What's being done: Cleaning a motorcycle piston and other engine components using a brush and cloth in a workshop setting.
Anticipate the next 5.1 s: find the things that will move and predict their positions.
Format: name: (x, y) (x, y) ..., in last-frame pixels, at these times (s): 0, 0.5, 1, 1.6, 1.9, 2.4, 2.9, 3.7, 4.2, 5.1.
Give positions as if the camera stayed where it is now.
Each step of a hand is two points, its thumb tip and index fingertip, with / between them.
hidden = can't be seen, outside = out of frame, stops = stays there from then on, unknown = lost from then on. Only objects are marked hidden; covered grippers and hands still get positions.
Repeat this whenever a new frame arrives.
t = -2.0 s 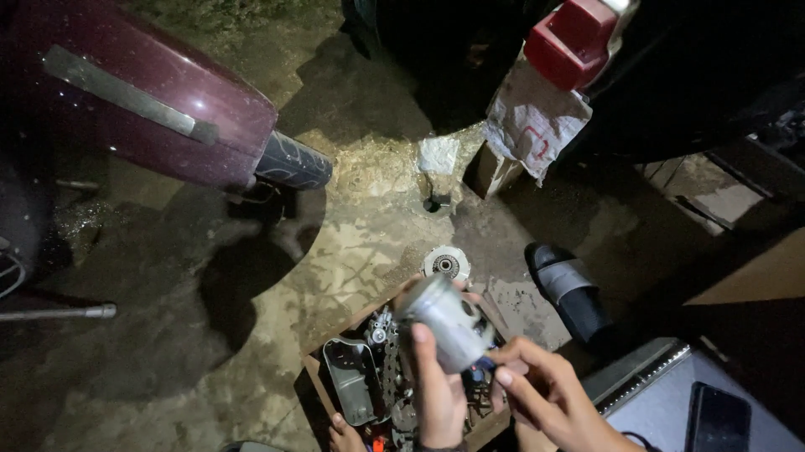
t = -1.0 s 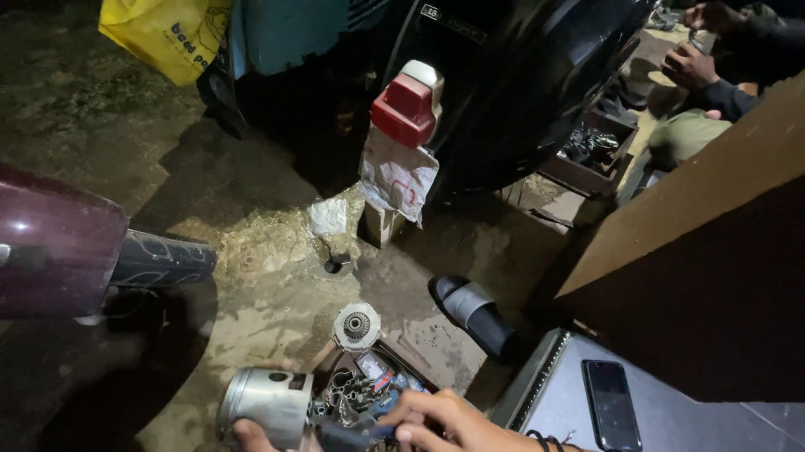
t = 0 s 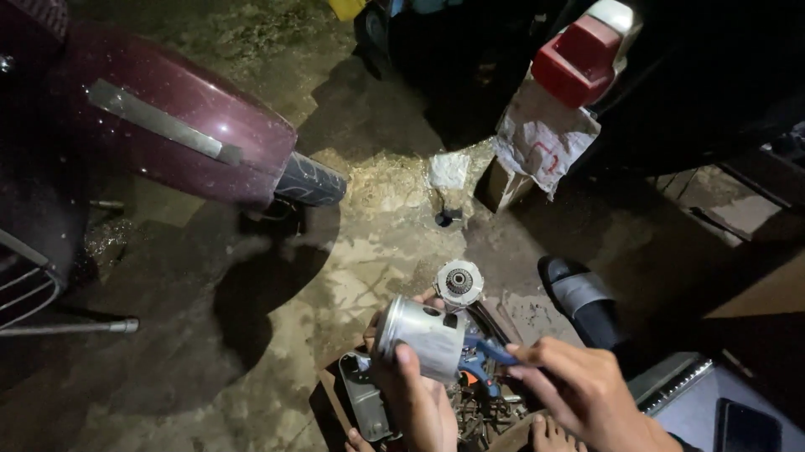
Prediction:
silver metal piston: (421, 338) (404, 340) (406, 347) (423, 351) (429, 350) (439, 348) (481, 348) (430, 343) (434, 353) (436, 331)
blue-handled brush: (506, 358) (512, 388) (538, 368) (577, 337) (555, 313) (546, 338) (542, 365) (513, 365) (510, 371) (557, 310)
left hand: (408, 346)/(402, 300) (374, 352)/(407, 303) (381, 358)/(404, 314) (390, 357)/(424, 312) (399, 359)/(429, 311) (403, 350)/(440, 308) (495, 362)/(438, 311) (449, 354)/(395, 304) (435, 356)/(399, 309) (407, 340)/(440, 299)
right hand: (514, 376)/(524, 380) (514, 402)/(530, 407) (543, 384)/(546, 378) (555, 353)/(556, 348) (541, 335)/(551, 340) (541, 343)/(556, 349) (523, 371)/(526, 366) (510, 373)/(512, 384) (513, 374)/(529, 380) (552, 320)/(568, 325)

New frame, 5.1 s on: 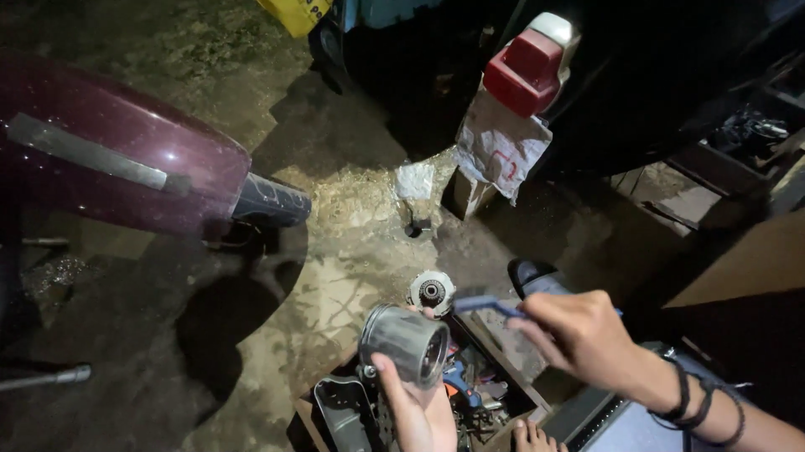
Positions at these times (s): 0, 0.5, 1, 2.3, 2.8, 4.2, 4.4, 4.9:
silver metal piston: (404, 344) (408, 348) (414, 352) (425, 349) (444, 351) (428, 348) (435, 349) (437, 356)
blue-handled brush: (518, 313) (513, 353) (512, 371) (506, 342) (504, 355) (491, 353) (496, 358) (493, 375)
left hand: (375, 358)/(407, 310) (382, 361)/(411, 312) (398, 371)/(418, 328) (437, 364)/(457, 344) (456, 363)/(408, 308) (434, 363)/(384, 313) (453, 355)/(396, 308) (447, 374)/(395, 305)
right hand: (514, 323)/(530, 327) (506, 361)/(529, 368) (505, 378)/(538, 385) (501, 346)/(531, 352) (498, 364)/(521, 370) (493, 362)/(489, 355) (493, 367)/(490, 362) (493, 378)/(496, 396)

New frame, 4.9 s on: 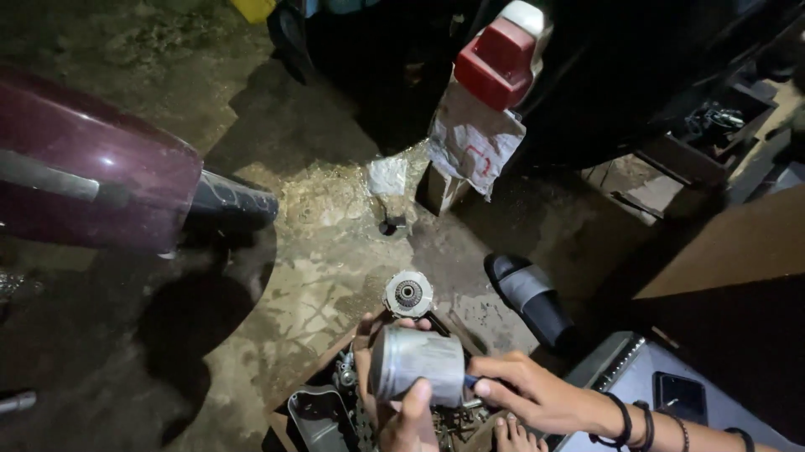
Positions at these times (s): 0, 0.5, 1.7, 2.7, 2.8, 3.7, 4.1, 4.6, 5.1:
silver metal piston: (418, 365) (416, 355) (397, 376) (425, 377) (419, 374) (425, 370) (399, 381) (384, 371) (393, 381)
blue-handled brush: (475, 382) (473, 372) (474, 377) (482, 380) (477, 380) (483, 380) (457, 386) (456, 387) (448, 383)
left hand: (428, 386)/(373, 313) (405, 363)/(401, 315) (393, 380)/(372, 328) (431, 381)/(398, 326) (425, 382)/(389, 329) (425, 375)/(394, 324) (376, 382)/(376, 332) (371, 374)/(351, 332) (380, 380)/(356, 340)
right hand: (476, 385)/(480, 402) (475, 375)/(478, 391) (478, 380)/(485, 387) (463, 390)/(469, 392) (462, 392)/(470, 392) (465, 387)/(459, 395) (462, 397)/(468, 427) (464, 392)/(470, 417) (449, 396)/(461, 414)

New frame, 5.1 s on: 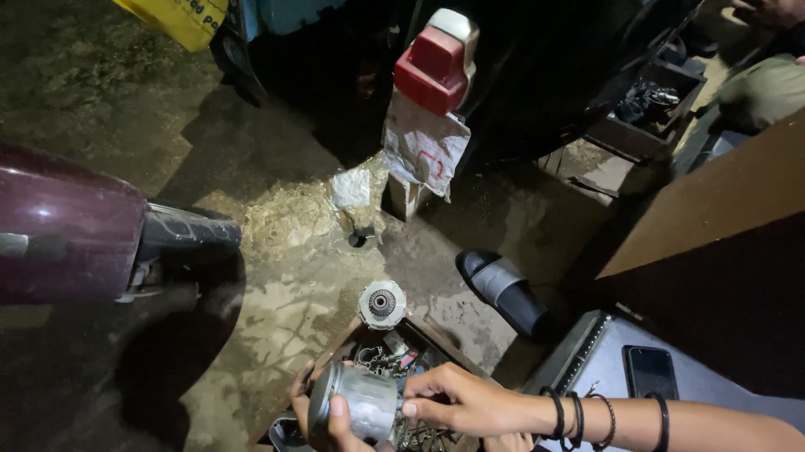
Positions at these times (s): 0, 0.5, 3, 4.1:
silver metal piston: (353, 402) (366, 407) (328, 385) (345, 400)
blue-handled brush: (406, 397) hidden (408, 373) (423, 405)
left hand: (338, 404)/(313, 364) (352, 408)/(327, 358) (378, 394)/(395, 380) (356, 409)/(307, 368)
right hand: (407, 411)/(422, 427) (407, 421)/(409, 435) (419, 381)/(419, 392) (426, 412)/(445, 421)

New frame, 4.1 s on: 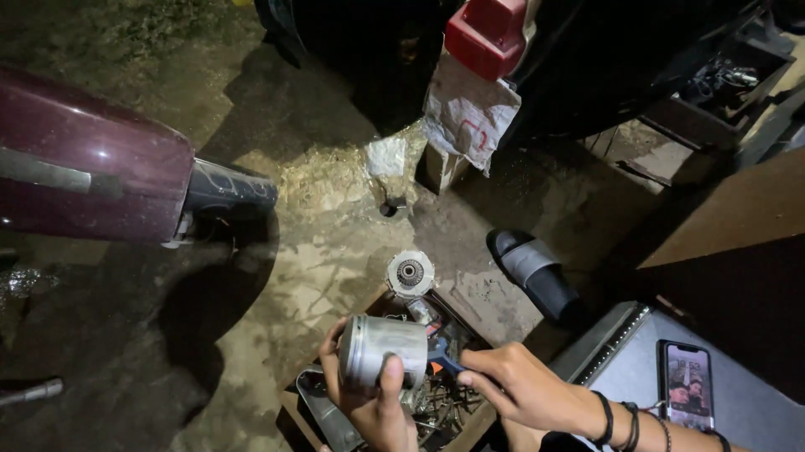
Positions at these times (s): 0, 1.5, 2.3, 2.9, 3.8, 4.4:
silver metal piston: (384, 354) (385, 377) (367, 379) (368, 381) (366, 376) (337, 390)
blue-handled brush: (458, 368) (473, 364) (461, 360) (448, 412) (454, 382) (468, 341)
left hand: (396, 362)/(348, 321) (344, 375)/(371, 321) (334, 378)/(345, 329) (325, 386)/(346, 332) (344, 379)/(348, 331) outside/(295, 370)
right hand: (460, 374)/(479, 385) (474, 371)/(477, 387) (464, 376)/(467, 390) (454, 409)/(466, 427) (457, 386)/(457, 403) (467, 346)/(478, 362)

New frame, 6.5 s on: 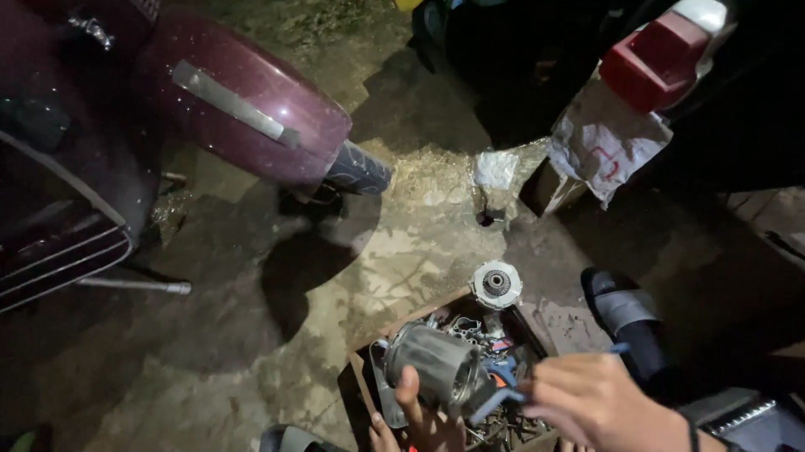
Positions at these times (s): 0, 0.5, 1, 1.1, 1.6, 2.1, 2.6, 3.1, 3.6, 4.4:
silver metal piston: (431, 364) (438, 364) (448, 358) (451, 359) (467, 342) (498, 363) (471, 359) (490, 375) (476, 377) (512, 362)
blue-handled brush: (526, 395) (556, 329) (536, 370) (574, 322) (551, 407) (556, 382) (546, 384) (563, 392) (548, 390) (580, 376)
left hand: (447, 385)/(414, 384) (438, 377)/(414, 378) (429, 365)/(441, 334) (431, 361)/(446, 334) (448, 348)/(469, 325) (496, 369)/(464, 310) (473, 365)/(435, 315) (494, 388)/(461, 325) (467, 377)/(448, 327) (506, 374)/(481, 326)
right hand: (533, 387)/(549, 397) (548, 351)/(556, 346) (544, 380)/(561, 385) (568, 344)/(579, 351) (554, 409)/(566, 422) (558, 385)/(546, 387) (555, 394)/(551, 394) (550, 397)/(549, 401) (551, 392)/(554, 402) (569, 385)/(564, 390)

